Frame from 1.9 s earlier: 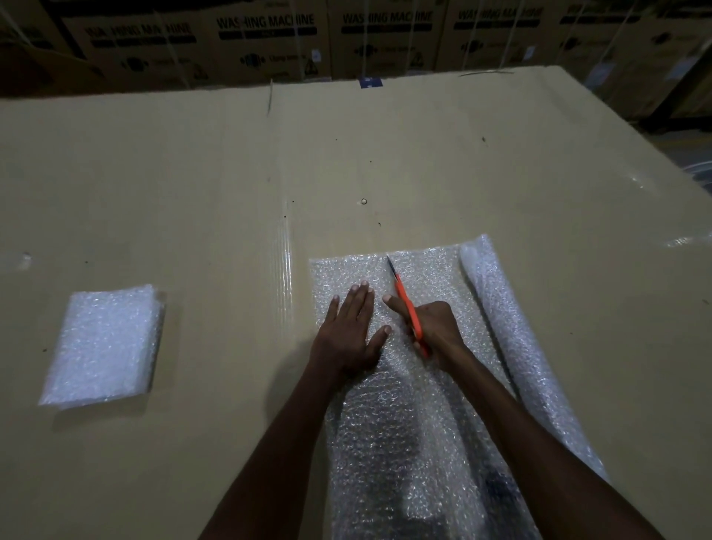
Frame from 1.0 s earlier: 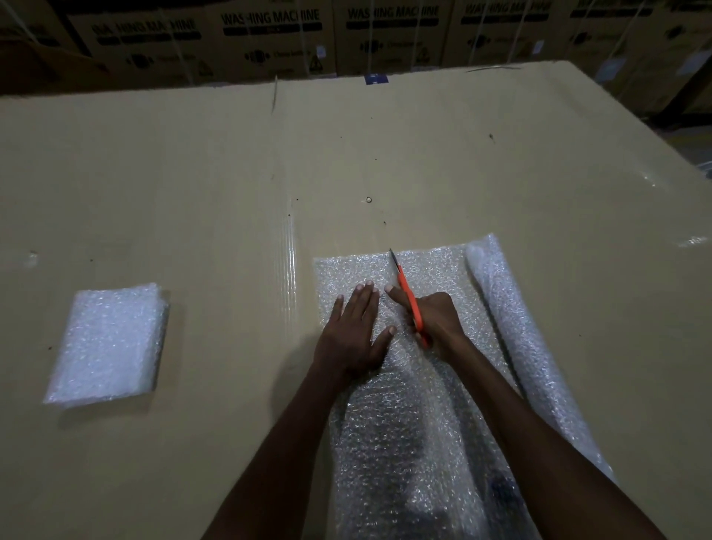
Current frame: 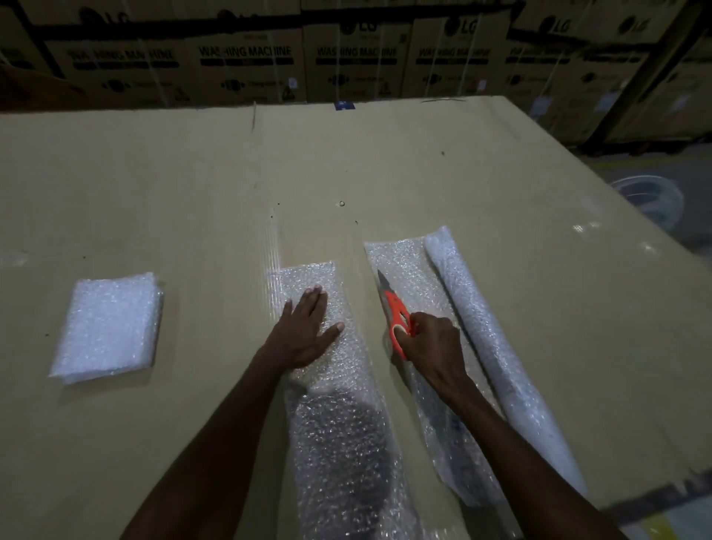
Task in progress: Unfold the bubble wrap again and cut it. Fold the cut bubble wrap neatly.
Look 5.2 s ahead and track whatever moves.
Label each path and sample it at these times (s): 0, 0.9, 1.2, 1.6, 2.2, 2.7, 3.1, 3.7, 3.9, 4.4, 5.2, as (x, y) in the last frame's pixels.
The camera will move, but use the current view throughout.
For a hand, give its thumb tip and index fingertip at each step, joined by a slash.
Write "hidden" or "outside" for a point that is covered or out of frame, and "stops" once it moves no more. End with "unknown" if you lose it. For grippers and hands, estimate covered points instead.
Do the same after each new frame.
orange-handled scissors: (395, 311) (404, 328) stops
bubble wrap piece: (334, 390) (321, 406) (303, 396) (265, 374) (249, 370) (251, 382) (250, 384) (257, 329) (259, 316) (267, 304) (258, 297)
left hand: (341, 325)/(323, 292) (320, 420)/(307, 378) (299, 472)/(281, 436) (250, 451)/(242, 390) (244, 462)/(238, 395) (254, 517)/(256, 480) (233, 446)/(230, 436) (216, 313)/(218, 309) (212, 284)/(216, 281) (226, 259)/(227, 258) (246, 321)/(246, 302)
right hand: (399, 329)/(414, 342) (345, 443)/(353, 411) (308, 448)/(329, 389) (272, 409)/(294, 362) (272, 420)/(285, 392) (291, 488)/(293, 475) (296, 425)/(294, 426) (293, 305)/(291, 303) (289, 279)/(288, 276) (290, 254)/(289, 251) (254, 316)/(266, 293)

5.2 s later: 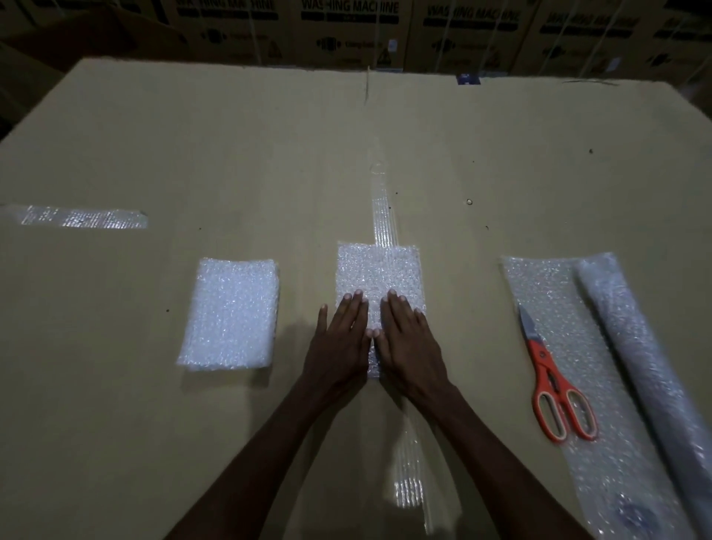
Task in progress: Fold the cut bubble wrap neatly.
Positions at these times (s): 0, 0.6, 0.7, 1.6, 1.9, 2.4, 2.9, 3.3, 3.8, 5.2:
bubble wrap piece: (379, 304) (380, 313) (381, 315) (387, 329) (390, 320) (392, 305) (400, 311) (407, 336) (392, 336) (231, 312)
left hand: (366, 331)/(362, 305) (363, 356)/(347, 319) (362, 376)/(352, 342) (359, 366)/(359, 357) (349, 313)/(347, 303) (365, 280)/(366, 268) (377, 301)/(371, 288) (396, 347)/(377, 336) (367, 323)/(347, 305) (188, 294)/(176, 279)
right hand: (379, 329)/(386, 300) (405, 351)/(420, 312) (409, 370)/(415, 340) (422, 364)/(423, 359) (427, 311)/(428, 309) (415, 278)/(418, 282) (445, 273)/(445, 282) (417, 318)/(430, 319) (400, 322)/(399, 306) (261, 294)/(281, 282)

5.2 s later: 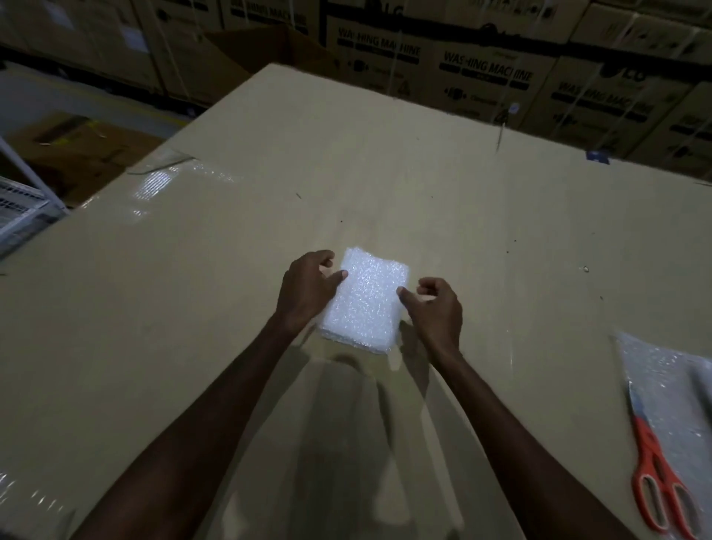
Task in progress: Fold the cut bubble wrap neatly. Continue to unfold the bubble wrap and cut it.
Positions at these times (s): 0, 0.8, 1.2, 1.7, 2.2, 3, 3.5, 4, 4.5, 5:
orange-handled scissors: (653, 458) (653, 458) (653, 458) (653, 458) (653, 458) (552, 415) (537, 401) (529, 390) (534, 395) (532, 399)
bubble wrap roll: (705, 384) (705, 384) (705, 384) (705, 384) outside outside outside outside outside outside
left hand: (342, 271)/(332, 257) (351, 305)/(348, 273) (364, 292)/(355, 259) (515, 424)/(509, 389) outside/(689, 493) (637, 539)/(594, 454) (640, 512)/(588, 440) (625, 494)/(585, 420) (614, 500)/(573, 419) (542, 489)/(493, 400)
right hand: (401, 290)/(417, 286) (366, 310)/(380, 276) (394, 310)/(399, 278) (568, 465)/(565, 435) outside outside outside outside outside (554, 443)/(556, 442)

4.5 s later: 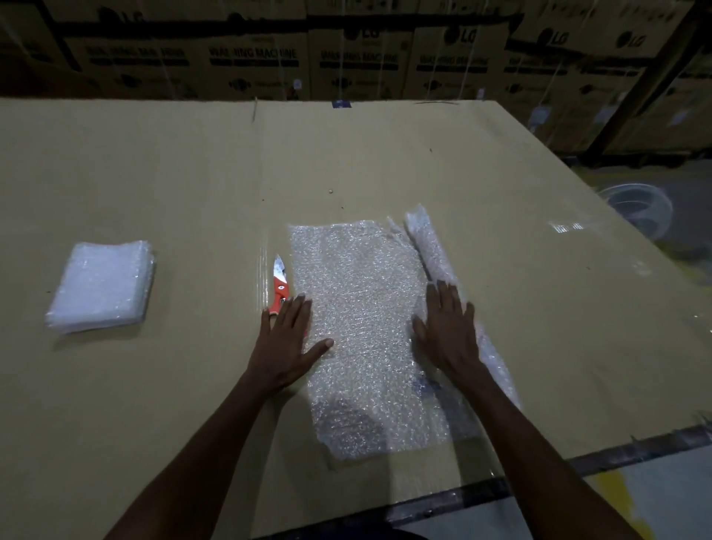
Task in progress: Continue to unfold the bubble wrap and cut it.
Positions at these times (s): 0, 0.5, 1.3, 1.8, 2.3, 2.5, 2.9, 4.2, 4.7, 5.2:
orange-handled scissors: (281, 297) (282, 301) (355, 293) (443, 405) (457, 537) outside outside (435, 501) (431, 493) (423, 469)
left hand: (329, 339)/(308, 300) (279, 358)/(246, 315) (284, 365)/(257, 326) (372, 432)/(345, 372) (389, 391)/(366, 357) (384, 401)/(361, 364) (374, 406)/(356, 368) (373, 407)/(354, 367) stops
right hand: (417, 315)/(432, 284) (284, 321)/(295, 321) (345, 307)/(339, 307) (429, 443)/(430, 445) outside outside outside (419, 520)/outside (409, 504)/(419, 536) (407, 477)/(415, 504)

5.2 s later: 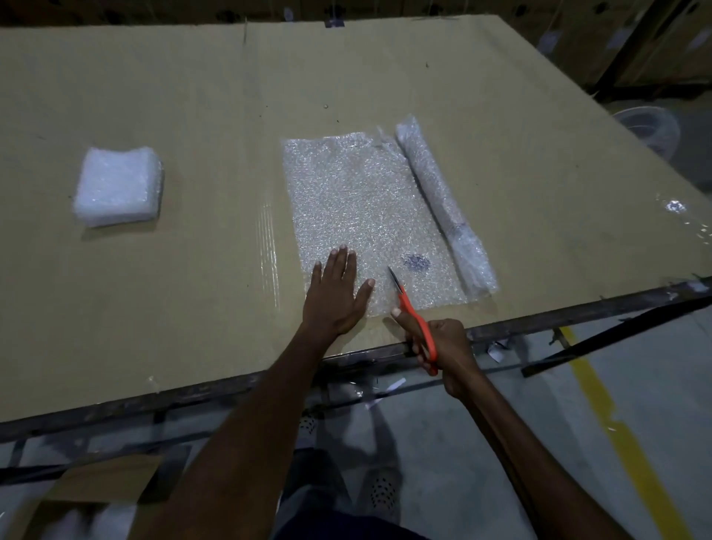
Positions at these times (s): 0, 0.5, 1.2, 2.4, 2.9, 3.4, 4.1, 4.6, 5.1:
orange-handled scissors: (412, 316) (409, 304) (407, 289) (393, 267) (392, 260) (391, 255) (387, 245) (383, 238) (381, 232)
left hand: (368, 281)/(349, 252) (369, 282)/(349, 253) (372, 282)/(345, 246) (355, 246)/(339, 220) (355, 248)/(338, 222) (355, 248)/(338, 220) (351, 215)/(338, 192) stops
right hand: (395, 311)/(404, 337) (390, 300)/(408, 331) (387, 282)/(407, 314) (374, 259)/(388, 291) (372, 256)/(388, 286) (372, 250)/(386, 276) (369, 243)/(385, 272) (365, 237)/(382, 267) (363, 231)/(379, 261)

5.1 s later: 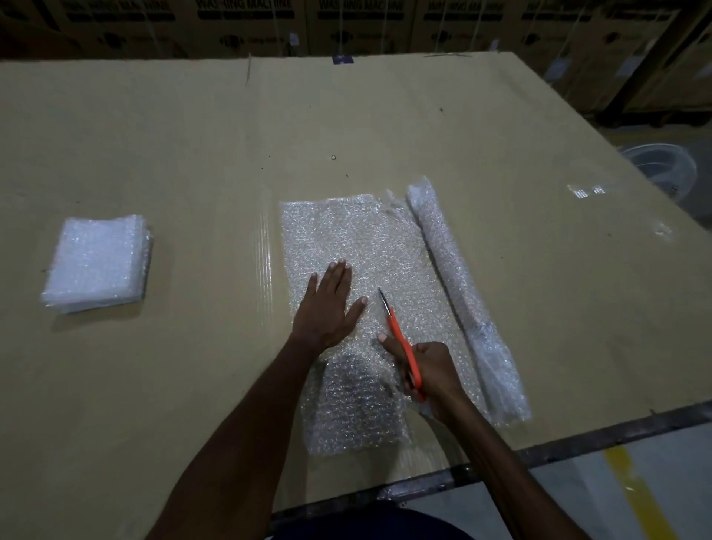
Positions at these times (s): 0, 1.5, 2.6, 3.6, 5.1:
orange-handled scissors: (399, 337) (389, 307) (384, 287) (377, 265) (373, 251)
left hand: (362, 298)/(346, 267) (362, 300)/(346, 267) (350, 258)/(337, 231) (350, 260)/(336, 233) (344, 234)/(333, 210)
right hand: (379, 336)/(397, 372) (369, 300)/(385, 337) (365, 284)/(376, 310) (359, 261)/(371, 291) (355, 250)/(372, 280)

